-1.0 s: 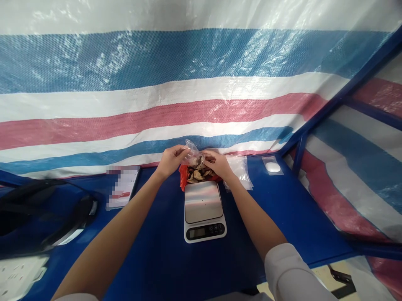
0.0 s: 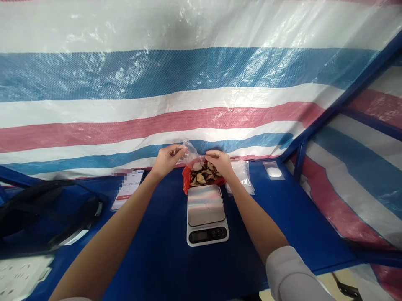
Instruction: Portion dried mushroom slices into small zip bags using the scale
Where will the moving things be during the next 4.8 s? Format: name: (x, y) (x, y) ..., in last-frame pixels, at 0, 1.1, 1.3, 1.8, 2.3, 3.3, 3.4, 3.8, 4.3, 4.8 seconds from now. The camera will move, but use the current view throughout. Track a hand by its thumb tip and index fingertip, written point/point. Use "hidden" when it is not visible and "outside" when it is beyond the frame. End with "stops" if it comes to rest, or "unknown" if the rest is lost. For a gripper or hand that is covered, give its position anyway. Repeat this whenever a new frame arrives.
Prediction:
small clear zip bag: (192, 155) (196, 182) (200, 182) (202, 191) (200, 197) (235, 189) (238, 186) (244, 178) stops
left hand: (188, 148)/(188, 151) (187, 178)/(187, 177) (187, 179)/(188, 180) (190, 187)/(188, 185) (186, 192)/(190, 188) (231, 181)/(230, 180) (232, 181)/(232, 178) (246, 191)/(248, 188) (242, 190)/(243, 190) (246, 194)/(244, 191)
right hand: (205, 156)/(204, 154) (210, 175)/(209, 167) (212, 179)/(213, 169) (215, 186)/(216, 181) (217, 189)/(216, 183) (240, 176)/(237, 169) (244, 172)/(241, 167) (246, 162)/(244, 158) (247, 160)/(244, 155) (237, 169)/(232, 165)

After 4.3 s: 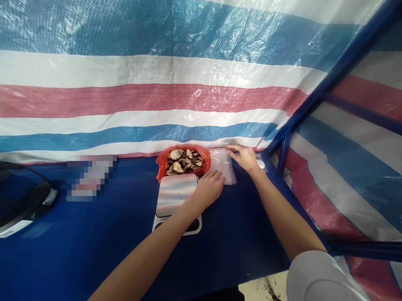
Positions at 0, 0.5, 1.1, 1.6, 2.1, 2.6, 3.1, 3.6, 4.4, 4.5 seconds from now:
left hand: (221, 182)/(223, 182) (225, 186)/(224, 184) (227, 188)/(224, 180) (218, 187)/(217, 178) (158, 188)/(160, 180) (154, 192)/(153, 178) (156, 192)/(154, 178) unknown
right hand: (229, 152)/(226, 147) (219, 161)/(214, 157) (216, 163)/(210, 159) (223, 165)/(217, 159) (210, 189)/(206, 182) (209, 192)/(204, 180) (209, 192)/(205, 181) (209, 192)/(204, 182) (217, 170)/(213, 163) (215, 170)/(212, 162)

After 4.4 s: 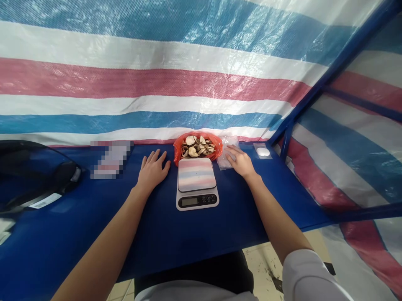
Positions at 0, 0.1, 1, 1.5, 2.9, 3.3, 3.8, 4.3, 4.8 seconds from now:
small clear zip bag: (227, 152) (227, 152) (226, 154) (227, 154) (188, 155) (178, 159) (178, 159) (178, 160) (183, 159)
left hand: (168, 160)/(166, 152) (169, 162)/(166, 153) (169, 163)/(168, 154) (167, 160)/(167, 156) (176, 148)/(175, 150) (176, 146)/(176, 150) (178, 143)/(176, 145) (185, 142)/(184, 152) (189, 147)/(186, 157)
right hand: (227, 154)/(223, 149) (224, 155)/(221, 148) (225, 154)/(222, 154) (232, 150)/(230, 150) (203, 142)/(200, 142) (192, 139)/(188, 139) (191, 146)/(189, 147) (188, 150)/(185, 152) (191, 148)/(189, 145)

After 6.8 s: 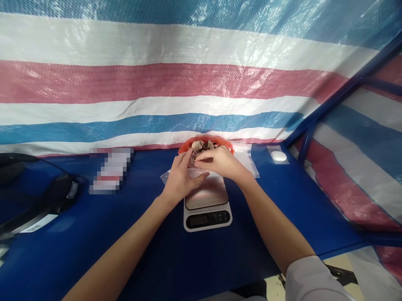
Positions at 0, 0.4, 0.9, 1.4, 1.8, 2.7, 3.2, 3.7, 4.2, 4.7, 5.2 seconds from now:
small clear zip bag: (190, 168) (190, 167) (183, 158) (179, 158) (178, 159) (185, 162) (186, 164) (188, 161) (188, 162) (182, 159) (183, 159)
left hand: (206, 173)/(196, 147) (209, 175)/(197, 146) (196, 155)/(186, 140) (190, 155)/(182, 142) (190, 156)/(184, 142) (198, 162)/(192, 145) (200, 163)/(194, 145) (200, 163)/(193, 144) (201, 163)/(194, 145) (196, 157)/(190, 145) (198, 158)/(192, 146)
right hand: (198, 162)/(198, 168) (195, 161)/(195, 163) (207, 142)/(203, 140) (198, 145)/(194, 143) (195, 148)/(191, 146) (193, 146)/(192, 141) (193, 155)/(189, 152) (200, 150)/(195, 148) (202, 151)/(199, 154) (213, 151)/(208, 149) (211, 150)/(207, 147)

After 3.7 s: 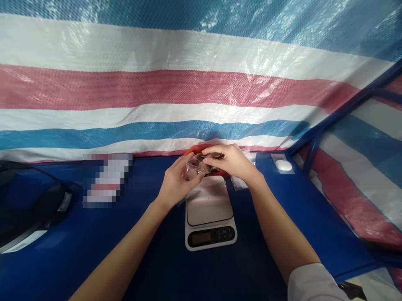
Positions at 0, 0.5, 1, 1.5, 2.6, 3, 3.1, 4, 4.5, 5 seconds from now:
left hand: (204, 174)/(197, 153) (206, 174)/(197, 154) (201, 168)/(193, 154) (202, 169)/(195, 155) (202, 168)/(196, 159) (202, 169)/(196, 155) (202, 169)/(197, 155) (208, 181)/(206, 160) (201, 173)/(198, 154) (204, 174)/(199, 156)
right hand: (204, 161)/(200, 158) (207, 162)/(203, 164) (217, 160)/(212, 158) (215, 159)/(210, 155) (224, 157)/(220, 158) (225, 152)/(221, 150) (223, 152)/(219, 151) (200, 171)/(195, 177) (225, 157)/(220, 156) (221, 165)/(215, 166)

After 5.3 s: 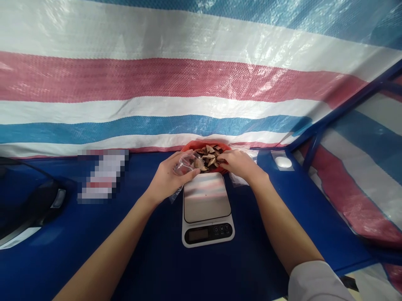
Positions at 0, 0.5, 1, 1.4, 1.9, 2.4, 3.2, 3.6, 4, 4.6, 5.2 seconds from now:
small clear zip bag: (183, 168) (183, 169) (188, 171) (188, 174) (184, 171) (182, 170) (183, 169) (184, 169) (184, 169) (189, 174) (190, 173)
dried mushroom slice: hidden (220, 159) (201, 166) hidden hidden hidden hidden hidden hidden hidden hidden
dried mushroom slice: hidden hidden hidden hidden hidden hidden (215, 166) (215, 164) (216, 157) hidden hidden
left hand: (202, 171)/(196, 152) (201, 171)/(196, 153) (203, 177)/(200, 155) (204, 180)/(201, 153) (201, 176)/(197, 152) (200, 172)/(195, 152) (200, 173)/(196, 152) (200, 173)/(196, 153) (200, 173)/(197, 152) (205, 180)/(204, 153) (206, 181)/(202, 152)
right hand: (220, 165)/(216, 162) (221, 158)/(218, 161) (204, 166)/(200, 166) (196, 168)/(189, 174) (208, 163)/(201, 161) (221, 163)/(216, 168) (216, 165)/(214, 165) (216, 162)/(215, 166) (216, 157)/(217, 156) (196, 167)/(190, 171) (194, 174)/(190, 174)

